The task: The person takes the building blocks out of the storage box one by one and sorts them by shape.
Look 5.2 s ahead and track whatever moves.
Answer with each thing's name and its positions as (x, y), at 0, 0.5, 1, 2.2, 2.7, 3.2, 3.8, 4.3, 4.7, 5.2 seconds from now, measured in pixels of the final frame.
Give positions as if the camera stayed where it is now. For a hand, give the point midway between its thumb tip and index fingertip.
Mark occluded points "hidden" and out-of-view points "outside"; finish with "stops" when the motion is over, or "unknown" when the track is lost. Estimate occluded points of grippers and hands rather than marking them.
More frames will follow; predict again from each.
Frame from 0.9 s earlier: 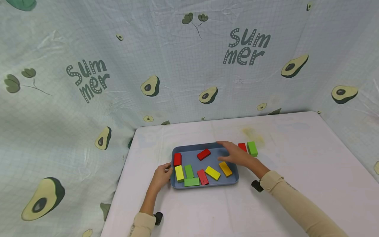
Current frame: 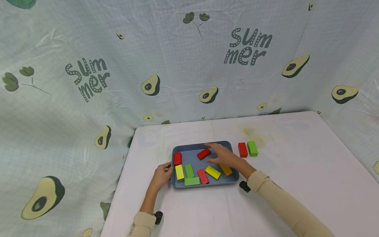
right hand: (203, 153) (200, 154) (193, 156) (185, 160) (182, 160) (178, 161) stops

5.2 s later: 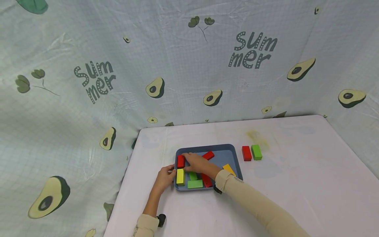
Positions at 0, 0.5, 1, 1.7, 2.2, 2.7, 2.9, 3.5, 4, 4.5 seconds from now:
red rectangular block: (181, 161) (181, 161) (181, 161) (181, 161) (180, 161) (183, 160) (184, 160) (190, 158) (198, 156) (205, 155)
right hand: (180, 163) (179, 164) (180, 161) (179, 161) (179, 162) (181, 160) (183, 160) (188, 158) (196, 156) (203, 156)

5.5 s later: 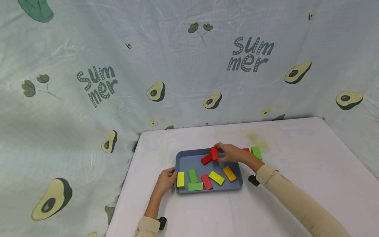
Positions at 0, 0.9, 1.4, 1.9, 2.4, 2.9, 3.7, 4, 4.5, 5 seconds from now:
red rectangular block: (214, 154) (224, 151) (231, 148) (236, 149) (242, 148) (250, 148) (262, 146) (264, 145) (266, 150) (265, 154)
right hand: (214, 154) (222, 150) (230, 148) (235, 150) (240, 148) (248, 148) (260, 146) (262, 145) (264, 150) (263, 154)

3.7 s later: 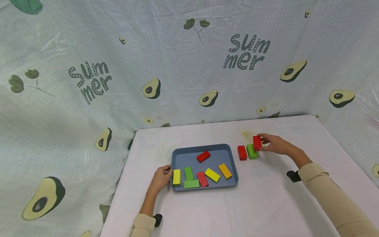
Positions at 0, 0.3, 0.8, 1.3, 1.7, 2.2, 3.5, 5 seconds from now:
red rectangular block: (257, 143) (259, 143) (261, 147) (260, 151) stops
right hand: (255, 143) (257, 143) (260, 147) (258, 151) (259, 150) (259, 147) (242, 148) (210, 160)

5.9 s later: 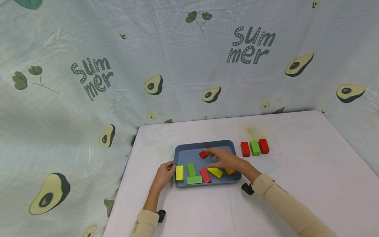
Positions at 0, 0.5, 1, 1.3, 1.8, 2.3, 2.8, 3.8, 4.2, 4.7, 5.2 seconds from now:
right hand: (204, 159) (199, 162) (195, 165) (193, 166) (189, 169) (184, 171) (180, 174) stops

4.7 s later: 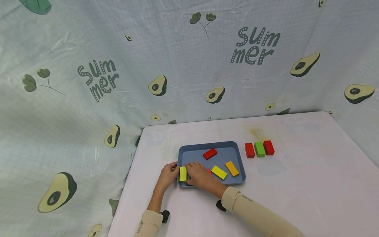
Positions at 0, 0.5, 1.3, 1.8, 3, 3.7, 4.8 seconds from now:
yellow rectangular block: (183, 174) (183, 174) (189, 168) (193, 167) (208, 162) (214, 160) (225, 154)
right hand: (183, 174) (183, 174) (188, 168) (192, 167) (206, 163) (214, 160) (225, 154)

